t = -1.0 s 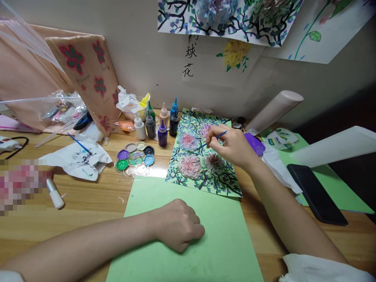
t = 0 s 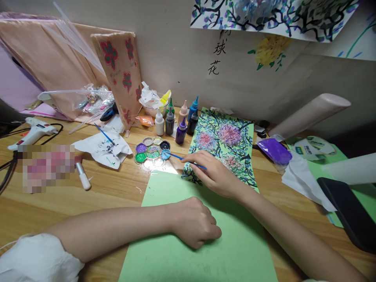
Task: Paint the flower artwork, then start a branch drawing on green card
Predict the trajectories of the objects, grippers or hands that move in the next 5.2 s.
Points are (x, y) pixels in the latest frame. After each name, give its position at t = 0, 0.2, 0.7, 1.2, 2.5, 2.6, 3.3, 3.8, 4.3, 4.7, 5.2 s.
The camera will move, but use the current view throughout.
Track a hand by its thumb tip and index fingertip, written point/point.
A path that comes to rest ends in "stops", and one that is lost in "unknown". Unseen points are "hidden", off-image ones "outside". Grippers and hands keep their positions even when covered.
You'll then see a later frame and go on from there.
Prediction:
thin blue paintbrush: (186, 161) (216, 150) (222, 159) (219, 161) (214, 166) (215, 164) (184, 161) (192, 157) (192, 159) stops
left hand: (203, 238)/(203, 235) (203, 234)/(202, 232) (204, 228)/(204, 229) stops
right hand: (192, 168)/(182, 164) (214, 149)/(210, 157) (219, 149)/(219, 166) (214, 152)/(215, 168) (210, 159)/(212, 172) (210, 157)/(211, 170) (192, 167)/(180, 162) (199, 156)/(189, 158) (200, 155)/(189, 159) (199, 156)/(189, 161) (198, 159)/(189, 165)

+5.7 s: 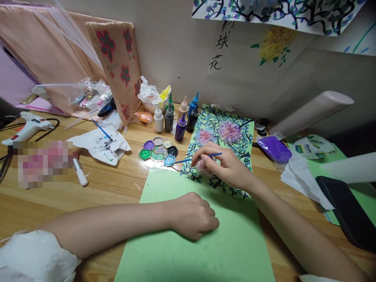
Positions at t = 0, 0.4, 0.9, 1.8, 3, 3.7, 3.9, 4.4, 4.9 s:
thin blue paintbrush: (196, 159) (227, 157) (226, 159) (225, 162) (225, 158) (219, 160) (220, 160) (195, 162) (245, 137)
right hand: (202, 156)/(193, 164) (223, 144)/(230, 166) (212, 152)/(225, 167) (210, 155)/(226, 170) (220, 144)/(221, 166) (210, 151)/(218, 168) (210, 150)/(217, 168) (198, 162)/(190, 165) (247, 138)/(236, 137)

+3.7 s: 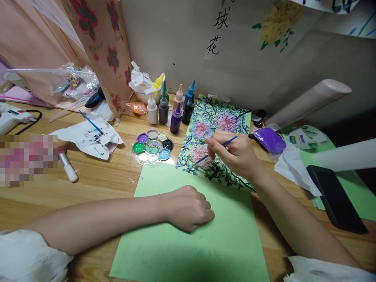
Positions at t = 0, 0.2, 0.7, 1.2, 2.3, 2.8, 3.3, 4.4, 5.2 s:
thin blue paintbrush: (215, 151) (216, 152) (190, 154) (242, 127) (263, 152) (255, 154) (254, 155) (252, 153) (191, 160)
right hand: (206, 142)/(214, 159) (206, 141)/(213, 159) (193, 154)/(185, 158) (245, 128)/(234, 127) (259, 141)/(255, 161) (251, 143)/(247, 160) (249, 145)/(248, 162) (249, 145)/(248, 160) (194, 164)/(186, 162)

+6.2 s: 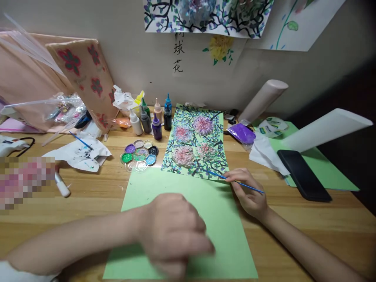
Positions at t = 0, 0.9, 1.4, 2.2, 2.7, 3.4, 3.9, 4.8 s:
thin blue paintbrush: (235, 183) (234, 179) (238, 181) (160, 154) (161, 156) (160, 160) (161, 159) (171, 153)
left hand: (195, 262)/(193, 243) (188, 208)/(183, 211) (190, 212)/(184, 212) (193, 216)/(186, 214) stops
right hand: (233, 183)/(227, 181) (232, 181)/(227, 180) (241, 180)/(230, 181) (158, 152)/(155, 161) (160, 153)/(158, 165) (162, 161)/(156, 165) (163, 159)/(158, 165) (173, 153)/(167, 159)

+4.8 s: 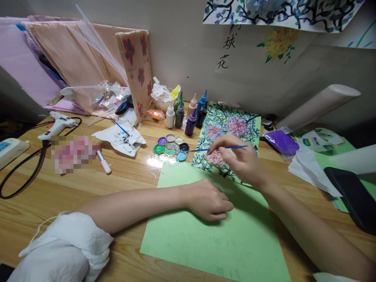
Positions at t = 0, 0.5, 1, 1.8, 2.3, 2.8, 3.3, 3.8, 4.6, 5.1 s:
thin blue paintbrush: (217, 149) (295, 168) (272, 169) (272, 168) (275, 168) (204, 159) (203, 154) (207, 157) (203, 159) (205, 165)
left hand: (225, 215)/(217, 211) (221, 208)/(216, 207) (222, 206)/(216, 207) (222, 207)/(216, 206) (222, 207)/(216, 207) (225, 212)/(216, 210) (225, 215)/(218, 211) stops
right hand: (219, 149)/(211, 154) (299, 158)/(283, 176) (273, 161)/(263, 179) (273, 160)/(265, 178) (277, 160)/(267, 179) (203, 157)/(200, 164) (201, 154)/(198, 160) (207, 152)/(202, 163) (202, 155)/(197, 164) (204, 164)/(198, 170)

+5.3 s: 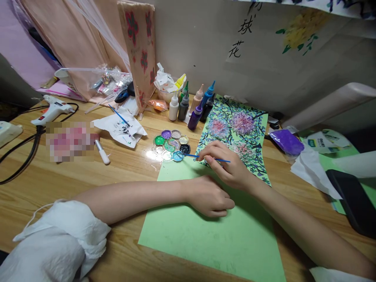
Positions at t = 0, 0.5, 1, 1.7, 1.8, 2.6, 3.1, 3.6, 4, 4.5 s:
thin blue paintbrush: (206, 158) (212, 157) (205, 170) (300, 155) (307, 159) (283, 166) (284, 165) (286, 165) (304, 164) (293, 166)
left hand: (227, 211)/(217, 209) (226, 211)/(217, 208) (228, 213)/(219, 207) (222, 208)/(215, 205) (221, 206)/(216, 204) (223, 202)/(217, 203) stops
right hand: (206, 157)/(199, 162) (216, 153)/(208, 163) (206, 174)/(202, 177) (315, 145)/(283, 156) (317, 147)/(288, 160) (284, 158)/(269, 172) (287, 157)/(269, 169) (288, 157)/(271, 169) (307, 155)/(282, 168) (289, 158)/(278, 174)

